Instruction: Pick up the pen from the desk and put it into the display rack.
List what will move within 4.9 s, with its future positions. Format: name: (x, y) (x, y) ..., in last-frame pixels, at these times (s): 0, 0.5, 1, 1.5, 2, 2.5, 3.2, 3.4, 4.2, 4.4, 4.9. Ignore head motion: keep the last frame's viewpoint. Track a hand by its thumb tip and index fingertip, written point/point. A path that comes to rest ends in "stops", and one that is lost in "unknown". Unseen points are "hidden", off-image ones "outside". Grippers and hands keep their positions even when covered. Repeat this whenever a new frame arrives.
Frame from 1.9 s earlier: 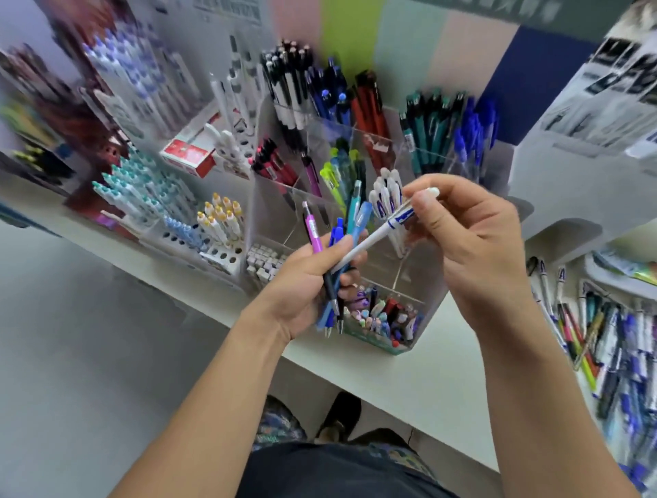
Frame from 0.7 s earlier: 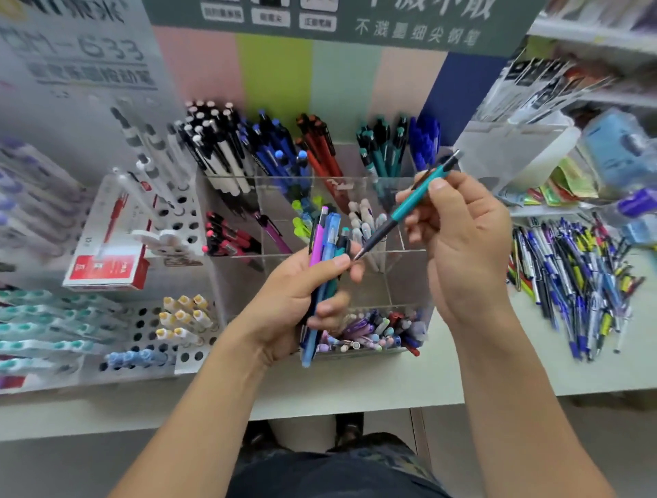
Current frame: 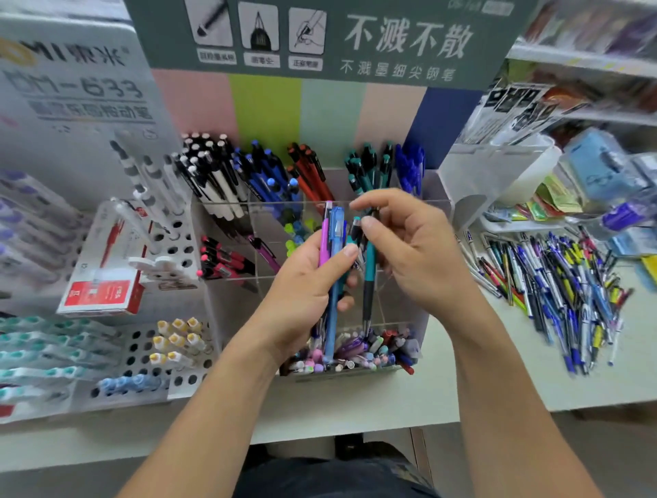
teal and black pen: (370, 269) (361, 242) (435, 167) (412, 139) (398, 161) hidden hidden hidden hidden hidden hidden
teal and black pen: (349, 252) (344, 242) (426, 150) (398, 132) (386, 167) hidden hidden hidden hidden hidden hidden
blue retractable pen: (338, 257) (329, 249) (319, 241) (325, 235) (348, 243) (349, 243) (422, 177) (427, 175) (416, 189) stops
light blue pen: (334, 284) (331, 275) (308, 261) (307, 266) (328, 270) (331, 271) (339, 278) (312, 260) (344, 220) (350, 217) (310, 252)
purple and black pen: (322, 262) (322, 251) (297, 239) (292, 237) (316, 244) (314, 243) (329, 260) (298, 245) (252, 272) (259, 275) (260, 274)
left hand: (357, 248)/(364, 236) (352, 240)/(367, 230) (327, 227)/(331, 225) (324, 220)/(338, 222) (341, 226)/(354, 231) (341, 227)/(356, 225) (347, 247)/(352, 245) (315, 231)/(330, 226) (256, 252)/(272, 261) (261, 257)/(280, 259) (262, 255)/(278, 248)
right hand: (366, 218)/(353, 206) (349, 228)/(348, 224) (467, 119)/(469, 121) (416, 95)/(421, 98) (389, 143)/(401, 146) (373, 169)/(386, 156) (425, 164)/(428, 154) (420, 168)/(424, 169) (364, 197)/(365, 177) (375, 190)/(376, 168) (315, 239)/(309, 223)

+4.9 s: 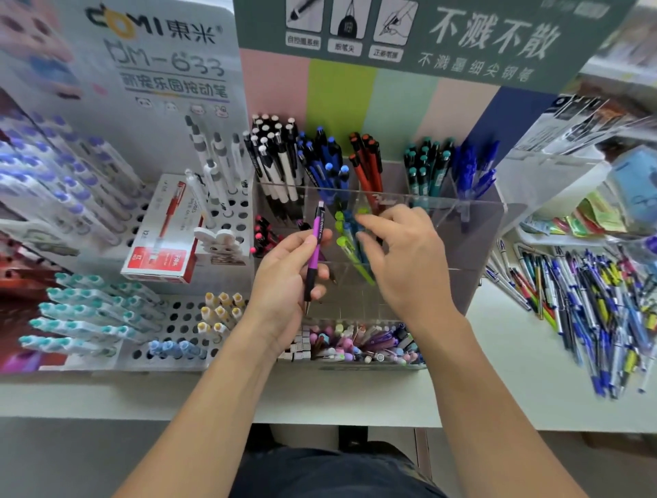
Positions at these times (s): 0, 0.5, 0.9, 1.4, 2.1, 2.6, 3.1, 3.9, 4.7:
purple and black pen: (313, 257) (324, 234) (316, 248) (315, 243) stops
bunch of black pens: hidden hidden hidden hidden hidden hidden (599, 341) (600, 365) (648, 303)
light blue pen: hidden hidden hidden hidden hidden hidden hidden (607, 364) (634, 277)
pair of blue retractable pens: hidden hidden hidden hidden hidden hidden hidden (599, 386) (631, 291)
left hand: (313, 239)/(329, 234) (325, 249)/(323, 233) (286, 239)/(285, 230) (421, 278)/(421, 285) (610, 367)/(572, 353) (623, 354)/(566, 330) (600, 353)/(605, 355) (614, 368)/(614, 370) (643, 270)/(652, 275)
right hand: (365, 229)/(361, 213) (338, 216)/(341, 209) (310, 231)/(314, 227) (476, 255)/(461, 275) (656, 383)/(648, 396) outside/(654, 364) (620, 350)/(650, 360) (623, 336)/(627, 349) outside

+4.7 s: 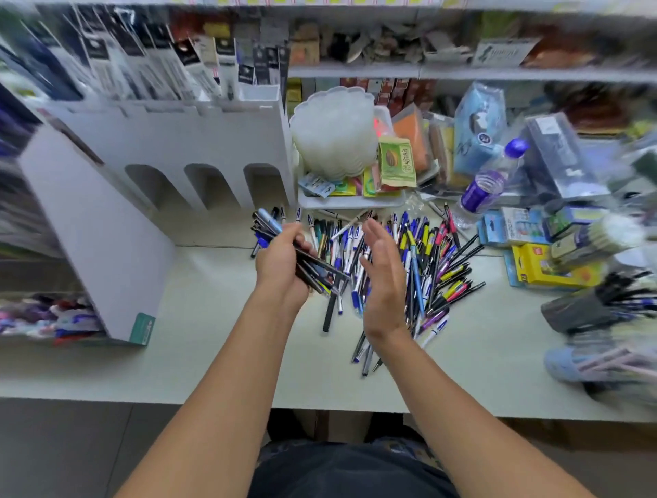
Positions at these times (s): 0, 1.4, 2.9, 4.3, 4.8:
bunch of black pens: (306, 263) (112, 404) outside outside outside
light blue pen: (282, 233) hidden outside outside outside
pair of blue retractable pens: (277, 249) (135, 395) outside outside outside
left hand: (306, 225)/(302, 229) (185, 394)/(160, 380) outside outside outside
right hand: (375, 240)/(366, 222) (117, 387)/(144, 379) outside outside outside

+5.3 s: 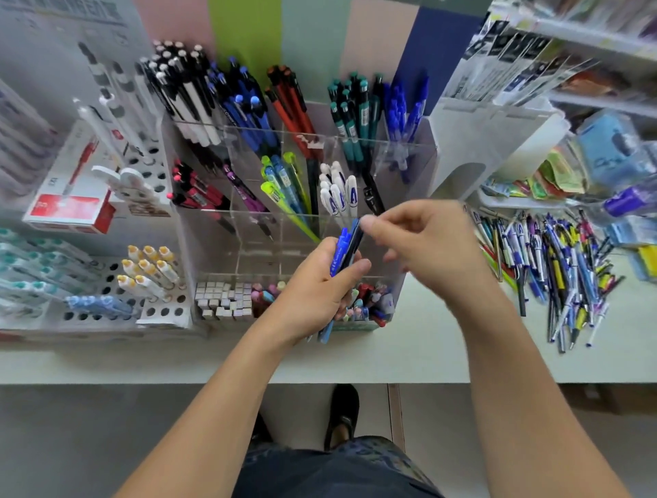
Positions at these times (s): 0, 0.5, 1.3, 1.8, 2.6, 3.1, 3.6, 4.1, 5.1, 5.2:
black pen: (349, 252) (478, 153) (379, 188) stops
light blue pen: (337, 293) (337, 279) (315, 265) (311, 228) (306, 188) (288, 184) stops
pair of blue retractable pens: (335, 272) (324, 279) (296, 270) (267, 264) (253, 251) (251, 254) (321, 245) (410, 156) (406, 118) (406, 118)
left hand: (365, 260)/(356, 263) (349, 246)/(355, 260) (324, 240)/(338, 248) (303, 237)/(304, 235) (260, 225)/(262, 218) (267, 226)/(271, 229) (336, 245)/(328, 238) (367, 186)/(370, 205) (347, 185)/(357, 179) (360, 186)/(371, 180)
right hand: (368, 215)/(376, 225) (512, 134)/(494, 128) (333, 209)/(330, 216) (324, 201)/(328, 173) (308, 161)/(305, 143) (286, 167)/(296, 144) (317, 226)/(318, 229) (431, 129)/(421, 140) (419, 104)/(427, 67) (424, 96)/(420, 58)

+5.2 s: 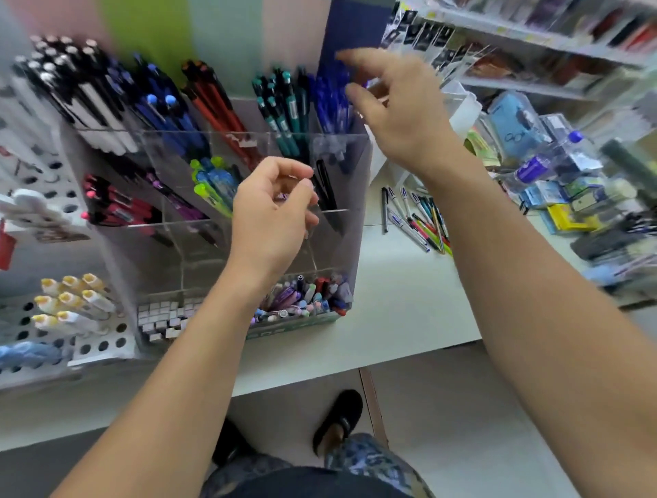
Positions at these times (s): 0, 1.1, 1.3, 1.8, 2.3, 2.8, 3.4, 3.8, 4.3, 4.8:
pair of white pens with blue labels: (408, 230) (408, 230) (408, 230) (408, 218) (420, 237) (384, 202) (390, 208) (388, 213) (433, 239) (442, 276)
red-orange pen: hidden (435, 232) (435, 232) (424, 221) (430, 241) (393, 212) (401, 219) (399, 225) (436, 254) (451, 290)
golden pen: hidden (436, 227) (436, 227) (426, 219) (427, 231) (389, 213) (393, 215) (391, 221) (430, 249) (435, 273)
pink and black pen: (424, 232) (424, 232) (424, 232) (417, 221) (423, 234) (384, 220) (392, 222) (389, 227) (427, 253) (437, 286)
lime green pen: hidden (436, 240) (436, 240) (436, 241) (427, 259) (417, 249) (405, 237) (402, 246) (434, 276) (450, 313)
gray pen with black cap: (385, 209) (385, 209) (385, 209) (385, 209) (385, 209) (385, 209) (399, 206) (401, 218) (429, 233) (429, 233)
white pen with blue label: hidden (403, 194) (403, 194) (403, 194) (403, 194) (403, 194) (403, 194) (402, 204) (431, 219) (431, 219)
left hand: (302, 182)/(313, 175) (439, 244)/(408, 248) (450, 228)/(411, 232) (438, 228)/(415, 232) (430, 239)/(428, 245) (393, 217)/(392, 223) (403, 213)/(401, 215) (402, 219)/(399, 222) (443, 250)/(443, 252) (453, 275)/(453, 277)
right hand: (352, 87)/(343, 50) (473, 248)/(481, 257) (465, 243)/(467, 251) (457, 224)/(456, 229) (456, 225)/(456, 231) (401, 215)/(398, 195) (411, 209)/(408, 196) (413, 226)/(408, 225) (448, 212)/(438, 205) (430, 241)/(425, 241)

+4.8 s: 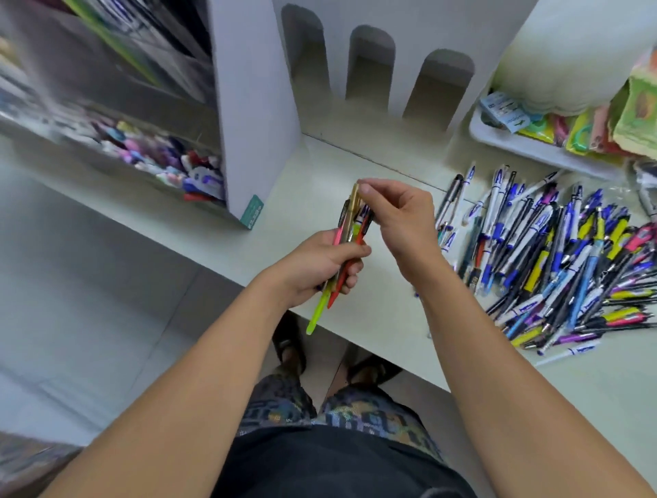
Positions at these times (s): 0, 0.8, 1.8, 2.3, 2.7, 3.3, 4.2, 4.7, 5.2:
pair of white pens with blue labels: (352, 241) outside outside (121, 3) outside stops
red-orange pen: (347, 262) (10, 185) (41, 62) (29, 60) (39, 47) outside outside stops
golden pen: (344, 231) outside (21, 31) (13, 30) (23, 28) outside outside outside hidden
pink and black pen: (335, 246) outside (9, 40) outside (3, 45) outside outside outside outside
lime green pen: (327, 287) outside (9, 98) outside outside outside outside outside outside
left hand: (371, 250)/(364, 251) (17, 176)/(29, 184) (27, 36)/(77, 37) (4, 32)/(43, 50) (14, 49)/(34, 59) outside outside/(17, 25) outside/(38, 34) outside/(5, 37)
right hand: (367, 189)/(361, 185) (12, 122)/(12, 132) outside outside (3, 3)/(13, 9) outside outside outside outside

